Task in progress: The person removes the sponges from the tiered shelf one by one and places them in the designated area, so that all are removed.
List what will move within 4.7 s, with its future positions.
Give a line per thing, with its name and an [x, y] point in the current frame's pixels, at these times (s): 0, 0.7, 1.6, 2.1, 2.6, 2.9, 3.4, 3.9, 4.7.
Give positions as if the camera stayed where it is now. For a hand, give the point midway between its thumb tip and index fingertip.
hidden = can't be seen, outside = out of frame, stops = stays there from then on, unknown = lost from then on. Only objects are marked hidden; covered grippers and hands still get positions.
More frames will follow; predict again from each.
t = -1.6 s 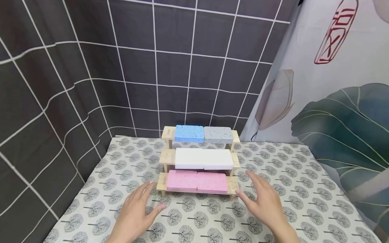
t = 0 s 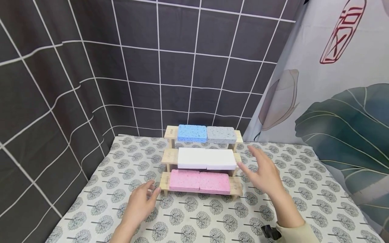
gray speckled sponge: [221, 134] [221, 134] [221, 134] [221, 134] [221, 134] [221, 134] [222, 134] [224, 134] [232, 136]
right hand: [247, 154] [244, 147] [239, 139] [235, 135] [233, 133] [231, 133] [230, 134] [232, 134] [240, 136]

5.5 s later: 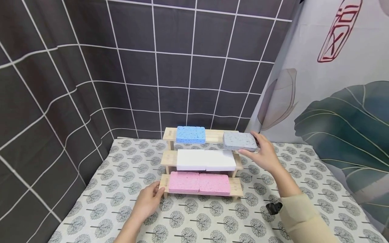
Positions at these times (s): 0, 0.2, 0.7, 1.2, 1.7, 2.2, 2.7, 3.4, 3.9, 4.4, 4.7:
gray speckled sponge: [240, 141] [243, 143] [252, 145] [259, 147] [263, 151] [261, 157] [259, 162] [255, 165] [253, 168] [250, 170] [250, 170]
right hand: [249, 141] [252, 143] [260, 145] [268, 147] [271, 152] [270, 157] [267, 162] [262, 166] [258, 169] [259, 167] [261, 161]

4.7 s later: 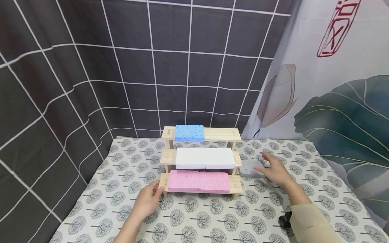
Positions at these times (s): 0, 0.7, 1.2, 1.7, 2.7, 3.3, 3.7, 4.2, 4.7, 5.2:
right hand: [261, 159] [255, 145] [249, 142] [244, 136] [222, 130] [211, 130] [205, 129] [200, 129] [197, 132] [199, 133]

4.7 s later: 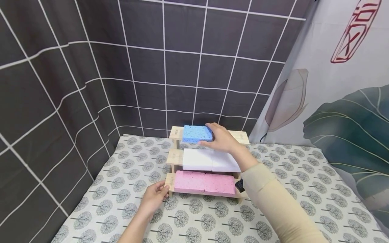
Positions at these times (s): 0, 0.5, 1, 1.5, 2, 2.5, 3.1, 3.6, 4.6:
blue speckled sponge: [198, 134] [200, 134] [206, 136] [213, 137] [219, 138] [226, 140] [236, 141] [244, 142] [261, 144]
right hand: [205, 133] [207, 134] [213, 136] [220, 137] [226, 138] [233, 139] [244, 140] [253, 141] [270, 144]

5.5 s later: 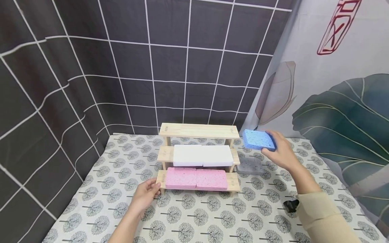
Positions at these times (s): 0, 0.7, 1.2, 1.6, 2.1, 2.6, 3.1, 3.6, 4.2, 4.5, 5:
blue speckled sponge: [259, 140] [263, 147] [267, 152] [270, 155] [273, 160] [276, 162] [277, 165] [277, 167] [282, 168] stops
right hand: [269, 140] [272, 147] [274, 152] [277, 155] [281, 159] [284, 162] [286, 165] [287, 168] [287, 158] [281, 153] [271, 149]

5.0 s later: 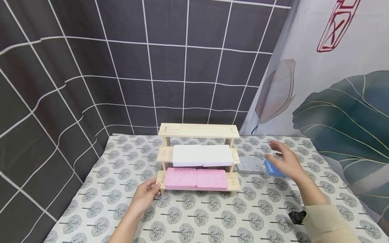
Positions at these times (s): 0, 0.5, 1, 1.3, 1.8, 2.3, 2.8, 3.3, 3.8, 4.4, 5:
white sponge: [218, 155] [218, 155] [218, 155] [218, 155] [218, 155] [218, 155] [219, 155] [226, 154] [236, 155] [246, 159] [257, 162]
right hand: [271, 148] [260, 149] [251, 149] [245, 149] [235, 151] [228, 152] [227, 153] [233, 154] [244, 156] [255, 160] [266, 163]

